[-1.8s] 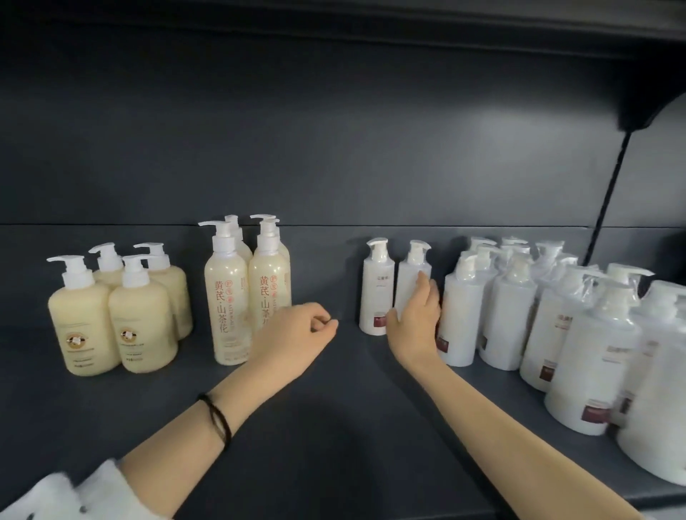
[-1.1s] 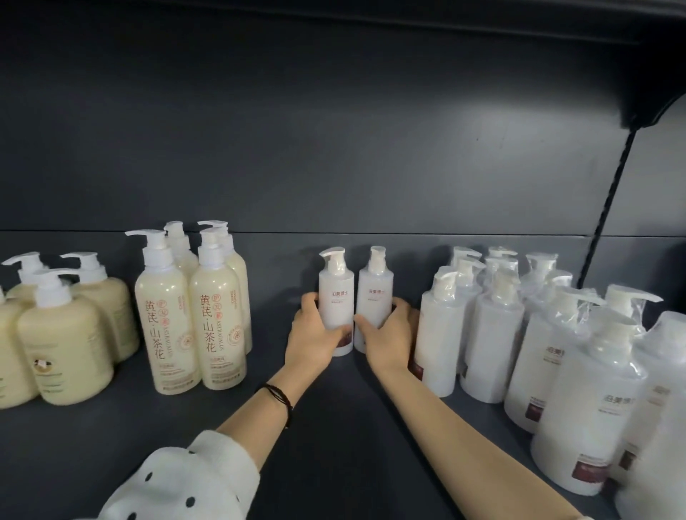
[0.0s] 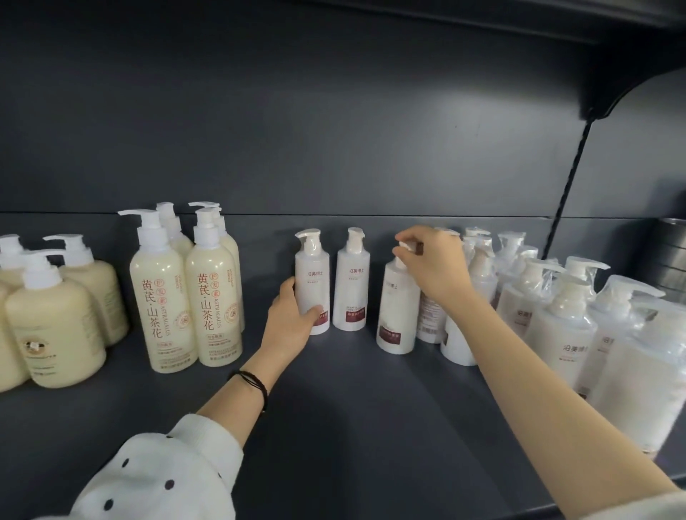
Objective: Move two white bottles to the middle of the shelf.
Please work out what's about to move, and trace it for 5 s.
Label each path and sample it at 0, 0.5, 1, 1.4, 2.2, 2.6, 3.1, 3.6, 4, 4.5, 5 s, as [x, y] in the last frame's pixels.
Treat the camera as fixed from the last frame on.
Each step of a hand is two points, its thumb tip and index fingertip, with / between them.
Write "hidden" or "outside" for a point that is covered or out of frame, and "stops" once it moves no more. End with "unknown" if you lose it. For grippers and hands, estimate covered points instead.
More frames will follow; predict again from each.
white pump bottle: [312, 285] [312, 285] [313, 284] [311, 284] [308, 244] stops
white pump bottle: [399, 303] [389, 298] [384, 281] [382, 282] [391, 281] stops
white pump bottle: [431, 313] [431, 313] [431, 313] [431, 313] [418, 295] [373, 314] [363, 314] [318, 308] [318, 308] [311, 302] [319, 300]
white pump bottle: [469, 316] [469, 316] [469, 316] [469, 316] [469, 316] [469, 316] [462, 310] [390, 305] [390, 305] [362, 302] [357, 299]
left hand: [321, 308]/[299, 277] [314, 308]/[296, 277] [315, 306]/[296, 275] [311, 306]/[295, 275] [346, 282]/[334, 256] [384, 311]/[369, 277] [374, 325]/[353, 276] [342, 317]/[299, 275] [323, 333]/[295, 276] [319, 336]/[289, 286] [334, 332]/[300, 289]
right hand: [400, 246]/[399, 236] [377, 309]/[408, 276] [381, 296]/[406, 262] [386, 295]/[404, 262] [427, 245]/[420, 244] [383, 253]/[369, 246] [449, 261]/[452, 253] [383, 253]/[387, 240] [374, 295]/[404, 283] [368, 302]/[374, 285] [347, 316]/[371, 280]

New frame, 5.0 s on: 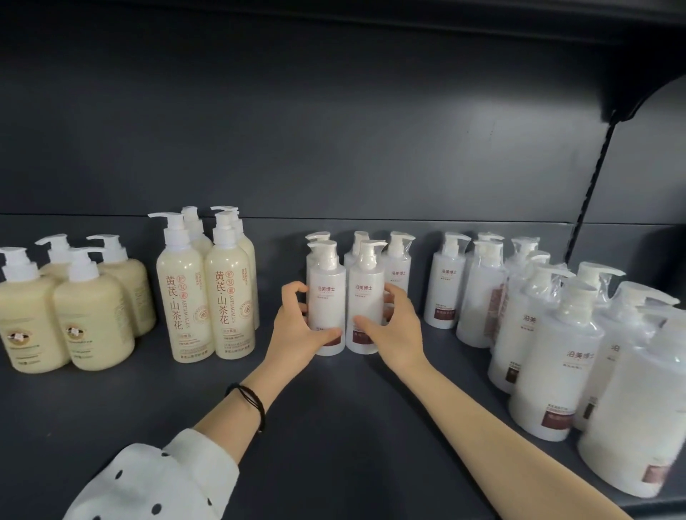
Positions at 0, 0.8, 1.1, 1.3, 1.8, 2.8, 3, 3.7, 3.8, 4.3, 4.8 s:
white pump bottle: [327, 300] [327, 303] [328, 304] [330, 304] [330, 304] [328, 303] [328, 303] [324, 286] stops
white pump bottle: [556, 366] [556, 366] [607, 393] [612, 391] [521, 371] [418, 306] [407, 300] stops
white pump bottle: [641, 413] [641, 413] [641, 413] [641, 413] [641, 413] [641, 413] [641, 413] [641, 413] [641, 413] [641, 413] [619, 413]
left hand: [342, 331]/[310, 289] [337, 334]/[310, 292] [336, 330]/[310, 290] [341, 326]/[311, 290] [339, 329]/[309, 289] [330, 330]/[309, 290] [331, 329]/[309, 289] [367, 368]/[351, 344] [394, 389]/[374, 359] [685, 459]/[607, 389] [662, 437]/[595, 366]
right hand: [355, 317]/[380, 283] [529, 271]/[516, 248] [571, 275]/[568, 254] [578, 276]/[574, 284] [483, 295]/[485, 266] [410, 323]/[419, 298] [402, 319]/[409, 296] [430, 357]/[431, 343] [449, 376]/[447, 356] outside outside/[677, 397]

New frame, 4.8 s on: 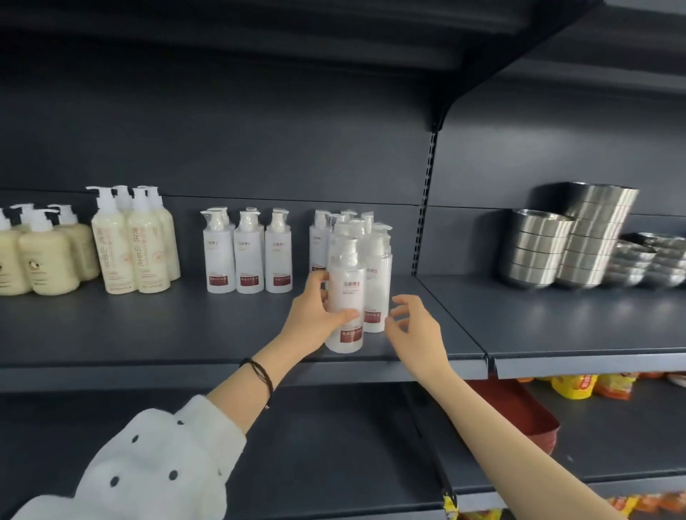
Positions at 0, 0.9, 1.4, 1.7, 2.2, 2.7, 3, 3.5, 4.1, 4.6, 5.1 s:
white pump bottle: [345, 301] [230, 283] [202, 267] [201, 263] [203, 264] [210, 261] stops
white pump bottle: [375, 285] [288, 285] [241, 268] stops
white pump bottle: [334, 273] [334, 273] [334, 273] [334, 273] [334, 273] [334, 273] [340, 272] [331, 275] [256, 282] [189, 276] [189, 275]
white pump bottle: [371, 268] [371, 268] [371, 268] [371, 268] [371, 268] [371, 268] [371, 268] [363, 278] [315, 279] [275, 267] [272, 265]
left hand: [357, 309]/[336, 275] [241, 292]/[224, 263] [212, 278]/[198, 255] [210, 273]/[199, 250] [206, 274]/[198, 258] [298, 283]/[290, 276] [347, 282]/[332, 255] [341, 282]/[321, 259] [266, 292]/[246, 269] [200, 286]/[181, 267] [185, 285]/[176, 277]
right hand: [389, 318]/[394, 298] [275, 294]/[301, 278] [229, 276]/[257, 266] [226, 272]/[254, 263] [269, 281]/[278, 278] [357, 287]/[366, 292] [377, 285]/[390, 274] [358, 294]/[369, 273] [303, 296]/[327, 275] [257, 281]/[288, 268] [259, 279]/[285, 271]

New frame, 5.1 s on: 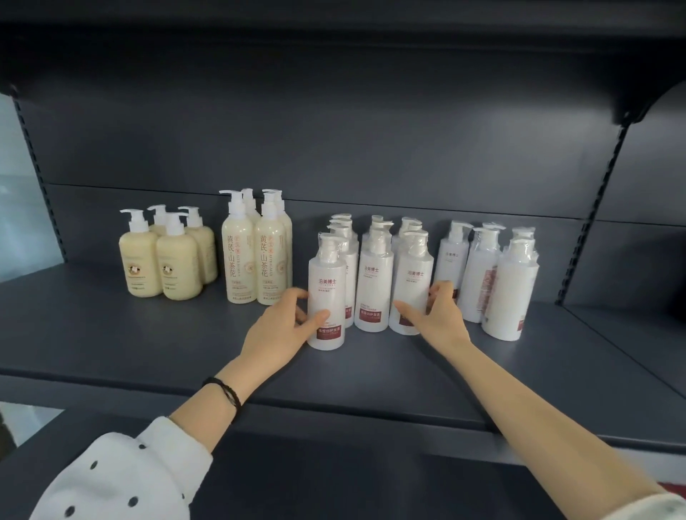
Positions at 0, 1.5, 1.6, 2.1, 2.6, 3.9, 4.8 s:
white pump bottle: [510, 294] [511, 293] [507, 294] [492, 297] [485, 307] [384, 312] [383, 302]
white pump bottle: [527, 250] [527, 250] [527, 250] [530, 286] [545, 309] [439, 313] [420, 304]
left hand: [328, 310]/[312, 296] [546, 287]/[508, 259] [536, 287]/[507, 260] [515, 289]/[490, 260] [509, 299]/[484, 270] [396, 304]/[367, 257] [388, 305]/[373, 255]
right hand: [398, 304]/[427, 295] [546, 305]/[545, 283] [539, 294]/[545, 272] [516, 294]/[521, 286] [533, 318]/[539, 301] [441, 324]/[452, 300] [423, 327]/[435, 298]

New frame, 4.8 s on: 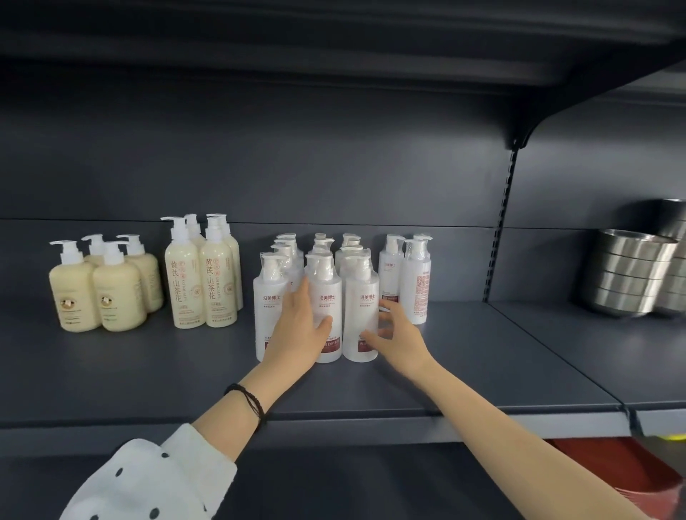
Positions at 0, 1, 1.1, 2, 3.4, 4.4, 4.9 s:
white pump bottle: [415, 284] [415, 284] [415, 284] [408, 283] [375, 336] [315, 334] [280, 332]
white pump bottle: [424, 255] [424, 255] [424, 255] [425, 270] [449, 335] [357, 337] [324, 333]
left hand: [329, 314]/[312, 269] [453, 332]/[428, 318] [444, 323]/[421, 303] [424, 290]/[401, 258] [378, 348]/[363, 284] [319, 344]/[303, 313] [272, 341]/[267, 305]
right hand: [362, 331]/[372, 305] [498, 335]/[485, 313] [492, 329]/[480, 308] [416, 276]/[421, 267] [441, 341]/[448, 310] [357, 345]/[364, 313] [322, 338]/[341, 308]

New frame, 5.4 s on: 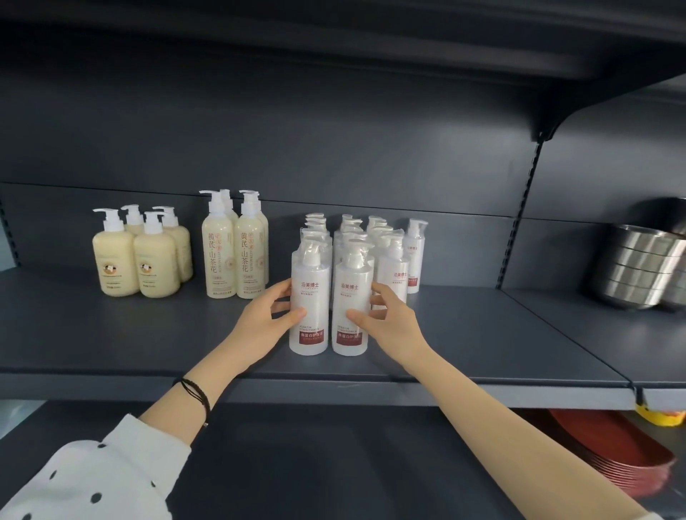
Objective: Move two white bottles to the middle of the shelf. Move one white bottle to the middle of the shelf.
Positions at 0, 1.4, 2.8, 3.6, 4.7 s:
white pump bottle: [413, 258] [412, 259] [426, 305] [388, 305] [387, 304]
left hand: [304, 310]/[299, 279] [349, 246]/[340, 245] [343, 237]/[330, 245] [291, 269]/[306, 275] [316, 299]/[298, 268]
right hand: [350, 309]/[365, 283] [422, 261]/[427, 247] [425, 308]/[438, 291] [411, 277]/[399, 278] [385, 316]/[402, 287]

